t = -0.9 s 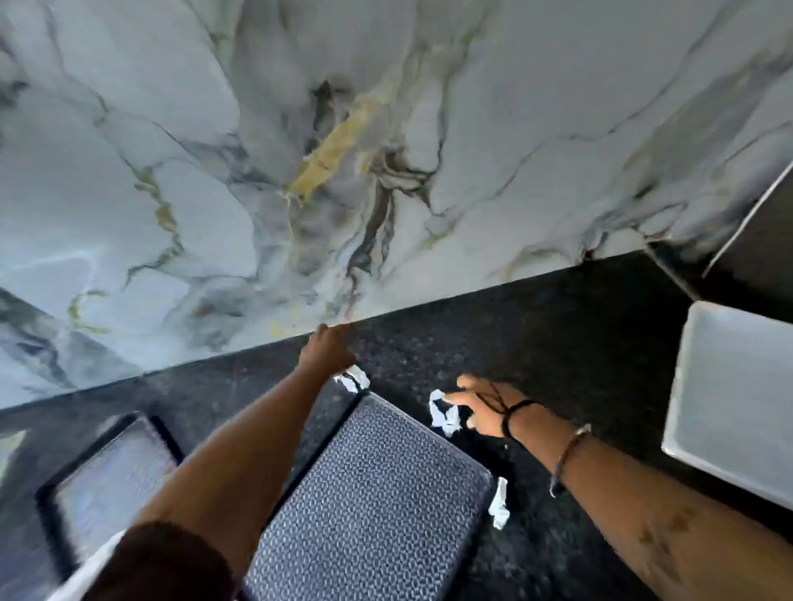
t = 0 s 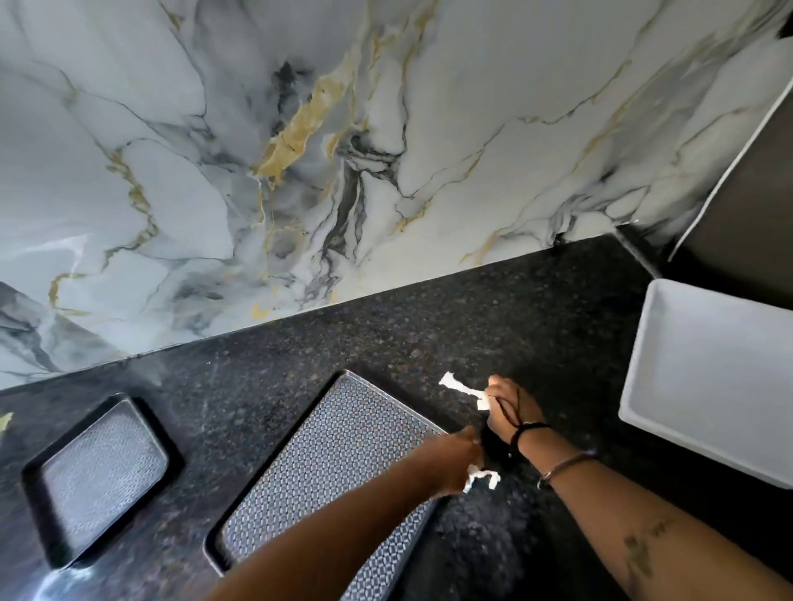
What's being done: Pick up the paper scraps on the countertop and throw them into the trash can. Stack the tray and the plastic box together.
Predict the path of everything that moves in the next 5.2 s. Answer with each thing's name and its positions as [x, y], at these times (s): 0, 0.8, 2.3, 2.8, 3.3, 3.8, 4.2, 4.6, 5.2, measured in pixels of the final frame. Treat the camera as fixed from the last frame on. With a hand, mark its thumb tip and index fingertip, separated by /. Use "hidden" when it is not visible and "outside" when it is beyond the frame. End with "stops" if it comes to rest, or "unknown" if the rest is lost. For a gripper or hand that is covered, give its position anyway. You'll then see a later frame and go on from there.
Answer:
crumpled white paper scrap: [463, 389] [645, 515] hidden hidden hidden hidden hidden hidden hidden
twisted white paper scrap: [482, 477] [641, 583] hidden hidden hidden hidden hidden hidden hidden
large black patterned tray: [328, 477] [328, 477] [342, 507] [366, 544] [364, 565] stops
small black patterned tray: [99, 480] [99, 480] [99, 480] [99, 480] [95, 476] [185, 419] [349, 546] [360, 560] [356, 577]
white plastic box: [716, 375] [716, 375] [716, 375] [716, 375] [705, 373] [462, 405] [369, 562] [364, 552] [381, 552]
left hand: [458, 470]/[472, 462] [635, 572]/[638, 570] [280, 563]/[238, 583] [243, 572]/[247, 572] [120, 504]/[143, 514] [160, 496]/[165, 492] [251, 585]/[243, 589] [262, 594]/[269, 581] outside
right hand: [497, 408]/[488, 408] [641, 557]/[659, 521] [435, 446]/[448, 410] [481, 548]/[500, 562] [667, 423]/[643, 444] [524, 476]/[517, 462] [457, 556]/[457, 543] [449, 543]/[463, 538] outside

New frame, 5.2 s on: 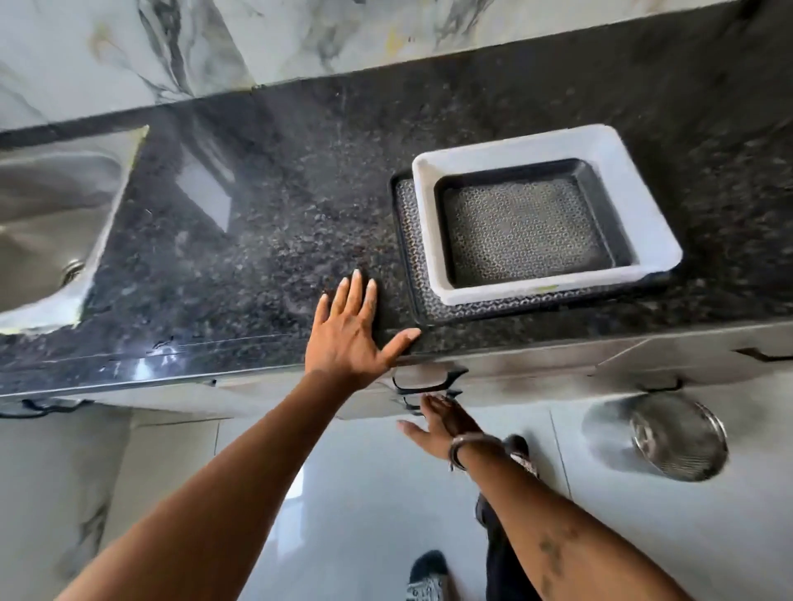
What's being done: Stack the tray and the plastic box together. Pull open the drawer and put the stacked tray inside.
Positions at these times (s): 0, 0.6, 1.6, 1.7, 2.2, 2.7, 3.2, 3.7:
large black patterned tray: [530, 235] [530, 235] [514, 231] [516, 230] [513, 398] [444, 482] [444, 433] [442, 436]
small black patterned tray: [530, 227] [530, 227] [523, 215] [522, 219] [514, 350] [446, 473] [447, 433] [444, 433]
white plastic box: [543, 217] [543, 217] [523, 208] [524, 211] [516, 343] [445, 468] [446, 433] [443, 434]
wire basket drawer: [428, 397] [442, 455] [438, 476] stops
left hand: [411, 327]/[367, 280] [415, 327]/[370, 279] [446, 217]/[422, 261] [445, 222]/[427, 266] [338, 336]/[360, 376] [355, 480]/[360, 491] [382, 462]/[368, 457] [289, 510]/[330, 529]
right hand: [401, 426]/[427, 394] [389, 561]/[431, 531] [615, 191]/[656, 217] [612, 198]/[668, 206] [687, 342]/[687, 375] [522, 467]/[565, 504] [513, 453]/[535, 450] [595, 500]/[556, 508]

